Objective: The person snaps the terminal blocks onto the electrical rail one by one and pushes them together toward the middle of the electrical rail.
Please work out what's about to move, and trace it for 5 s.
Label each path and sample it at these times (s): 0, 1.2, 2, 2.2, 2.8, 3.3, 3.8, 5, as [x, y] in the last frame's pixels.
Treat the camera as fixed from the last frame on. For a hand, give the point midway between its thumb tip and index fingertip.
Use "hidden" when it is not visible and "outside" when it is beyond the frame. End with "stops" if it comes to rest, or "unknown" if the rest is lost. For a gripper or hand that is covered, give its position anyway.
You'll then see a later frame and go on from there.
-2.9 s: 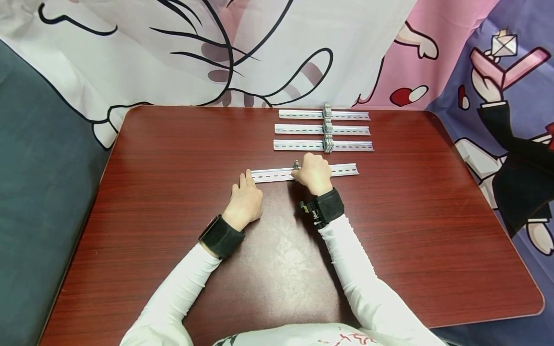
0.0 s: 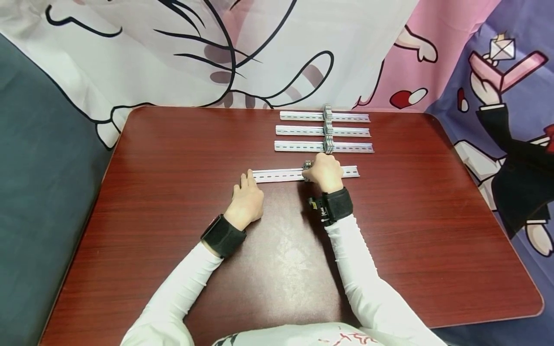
silver slotted DIN rail: [305, 174] [303, 176] [304, 177] [306, 178] [316, 177] [324, 172] [327, 168] hidden
group of gray terminal blocks: [308, 168] [309, 171] [311, 172] [313, 172] [323, 171] [332, 167] [333, 163] hidden
left hand: [249, 199] [240, 183] [188, 173] unknown
right hand: [304, 172] [303, 175] [306, 176] [308, 177] [320, 175] [327, 171] [329, 167] unknown

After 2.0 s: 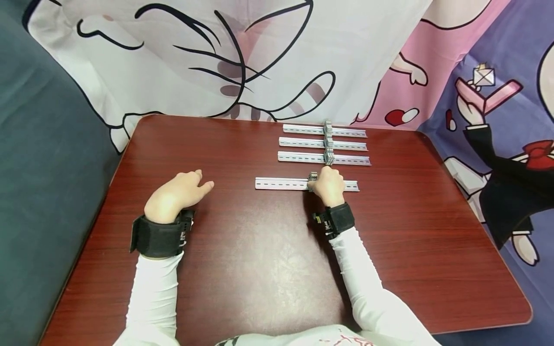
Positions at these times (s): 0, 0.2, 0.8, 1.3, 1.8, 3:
silver slotted DIN rail: [306, 185] [308, 185] [318, 185] [326, 181] [328, 177] hidden
group of gray terminal blocks: [313, 180] [315, 180] [325, 179] [333, 176] [334, 172] hidden
right hand: [309, 184] [311, 184] [322, 183] [329, 180] [330, 176] unknown

